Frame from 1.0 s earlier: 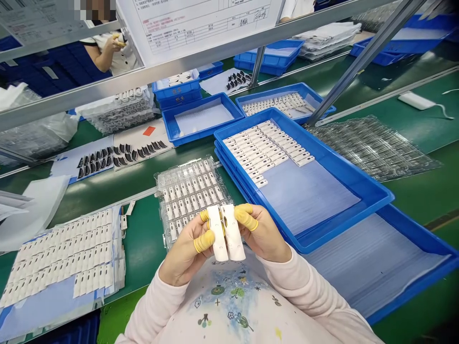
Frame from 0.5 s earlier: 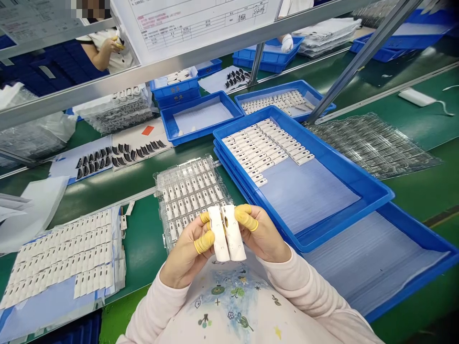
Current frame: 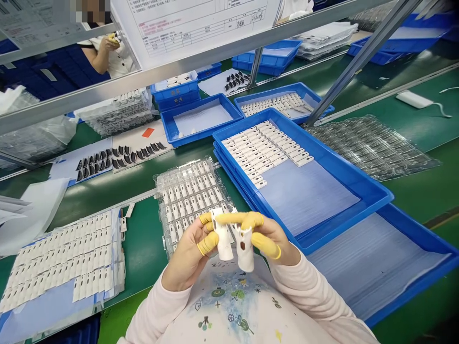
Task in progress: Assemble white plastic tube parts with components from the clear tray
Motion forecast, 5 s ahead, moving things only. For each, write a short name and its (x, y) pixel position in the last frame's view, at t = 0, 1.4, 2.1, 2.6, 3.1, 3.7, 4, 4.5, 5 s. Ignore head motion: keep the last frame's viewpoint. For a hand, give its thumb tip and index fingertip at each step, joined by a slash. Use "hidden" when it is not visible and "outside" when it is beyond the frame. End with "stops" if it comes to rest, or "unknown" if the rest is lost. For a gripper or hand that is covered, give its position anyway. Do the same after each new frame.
white plastic half-tube shell: (222, 236) (225, 240) (220, 234) (213, 225) (211, 217) (208, 210) (207, 209) (188, 193) (188, 200)
white plastic half-tube shell: (245, 247) (239, 238) (234, 230) (230, 220) (226, 212) (223, 206) (221, 206) (206, 176) (194, 168)
left hand: (218, 234)/(223, 218) (215, 227)/(222, 224) (209, 220)/(217, 219) (206, 211)/(209, 199) (201, 212)/(209, 195) (198, 211)/(209, 193) (200, 209)/(206, 196) (187, 188)/(188, 187) (187, 193)/(185, 192)
right hand: (250, 233)/(244, 236) (244, 225)/(233, 221) (234, 213)/(229, 214) (228, 201)/(215, 208) unknown

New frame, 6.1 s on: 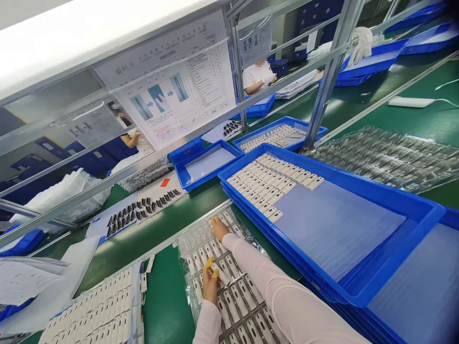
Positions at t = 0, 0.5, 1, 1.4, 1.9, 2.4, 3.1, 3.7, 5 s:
white plastic half-tube shell: (218, 273) (203, 250) (202, 240) (201, 233) hidden hidden hidden hidden hidden
white plastic half-tube shell: (270, 212) (270, 212) (270, 212) (270, 212) (271, 203) (243, 291) outside outside outside
white plastic half-tube shell: (275, 217) (275, 217) (275, 217) (275, 217) (276, 218) (266, 329) outside outside outside
left hand: (218, 266)/(213, 261) (206, 242)/(205, 240) unknown

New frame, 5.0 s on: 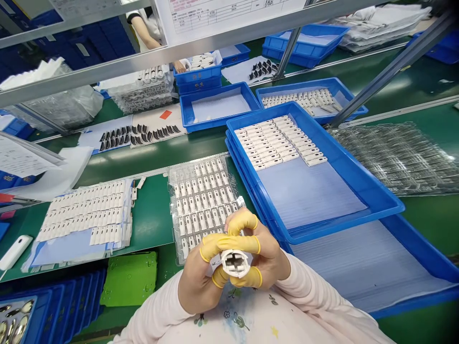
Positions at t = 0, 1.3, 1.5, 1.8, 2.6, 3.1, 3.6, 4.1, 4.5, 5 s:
white plastic half-tube shell: (235, 256) (222, 240) (222, 241) (225, 242) (226, 236) (228, 238) (228, 241) (230, 241) (223, 236) (217, 217)
white plastic half-tube shell: (236, 270) (238, 240) (239, 240) (241, 241) (256, 248) (253, 234) (244, 239) (245, 237) (239, 230) (233, 213)
left hand: (233, 276)/(235, 247) (220, 237)/(227, 216) (219, 237)/(226, 218) (220, 240)/(224, 224) (222, 233)/(220, 225) (224, 235)/(222, 227) (226, 235)/(221, 231) (219, 230)/(224, 229) (216, 228)/(218, 221) (205, 217)/(215, 198)
right hand: (233, 282)/(220, 245) (240, 217)/(236, 230) (240, 216)/(236, 229) (242, 214)/(239, 228) (256, 245)/(258, 241) (256, 226)/(254, 223) (249, 229)/(240, 227) (247, 223)/(236, 222) (237, 213)/(225, 213) (230, 198)/(224, 202)

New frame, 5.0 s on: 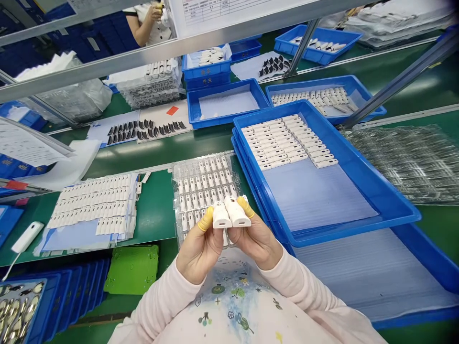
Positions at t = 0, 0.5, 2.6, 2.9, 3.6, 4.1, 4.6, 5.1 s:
white plastic half-tube shell: (220, 215) (219, 208) (185, 166) hidden hidden hidden hidden hidden
white plastic half-tube shell: (237, 212) (233, 206) (202, 157) hidden hidden hidden hidden hidden
white plastic half-tube shell: (325, 160) (325, 160) (325, 160) (325, 160) (324, 157) (279, 167) (240, 220) (243, 220)
white plastic half-tube shell: (328, 163) (328, 163) (328, 163) (328, 163) (326, 162) (289, 182) (261, 235) (241, 235)
left hand: (208, 214)/(219, 196) (205, 211)/(219, 196) (193, 167)/(191, 163) unknown
right hand: (235, 197)/(228, 200) (230, 196)/(229, 198) (199, 152)/(201, 149) (306, 145)/(313, 142) (320, 155)/(330, 156) (277, 160)/(284, 166) (242, 226)/(256, 214) (237, 235)/(255, 208)

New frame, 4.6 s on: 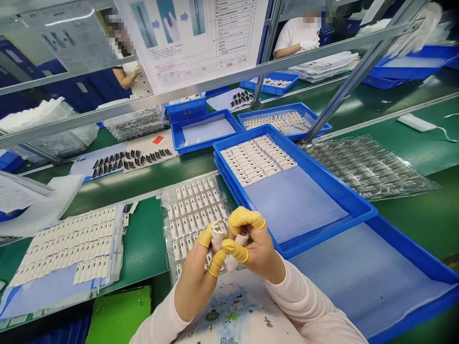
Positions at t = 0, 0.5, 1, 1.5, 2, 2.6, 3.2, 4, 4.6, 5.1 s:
white plastic half-tube shell: (219, 239) (219, 238) (225, 268) (226, 268) (220, 257) (204, 247) (206, 249) stops
white plastic half-tube shell: (237, 250) (221, 253) (228, 283) (228, 282) (223, 271) (220, 246) (221, 247) (226, 234) (223, 243) (224, 246)
left hand: (220, 251)/(218, 225) (226, 269)/(228, 247) (224, 278)/(230, 254) (221, 274)/(229, 256) (219, 271)/(224, 249) (208, 252)/(207, 242) (204, 250)/(212, 232) (208, 247)/(213, 238) (206, 242)/(212, 232) (203, 242)/(207, 237)
right hand: (220, 244)/(232, 230) (216, 254)/(228, 225) (217, 310)/(204, 256) (220, 310)/(204, 257) (221, 280)/(204, 248) (220, 237)/(221, 240) (224, 227)/(226, 243) (229, 231)/(225, 226) (226, 230)/(223, 234) (225, 233)/(221, 234)

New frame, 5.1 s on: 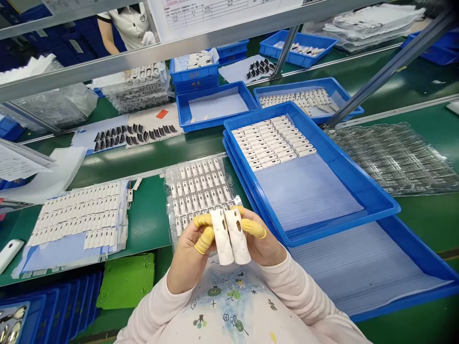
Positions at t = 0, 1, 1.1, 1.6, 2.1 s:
white plastic half-tube shell: (222, 237) (214, 212) (214, 211) (212, 206) (191, 206)
white plastic half-tube shell: (237, 236) (229, 208) (229, 207) (226, 204) (202, 201)
left hand: (213, 229)/(217, 223) (205, 212)/(211, 196) (204, 212)/(212, 195) (201, 211)/(212, 195) (188, 200)/(191, 199)
right hand: (238, 222)/(231, 220) (226, 194)/(223, 198) (226, 192)/(224, 198) (224, 194)/(225, 196) (197, 195)/(201, 197)

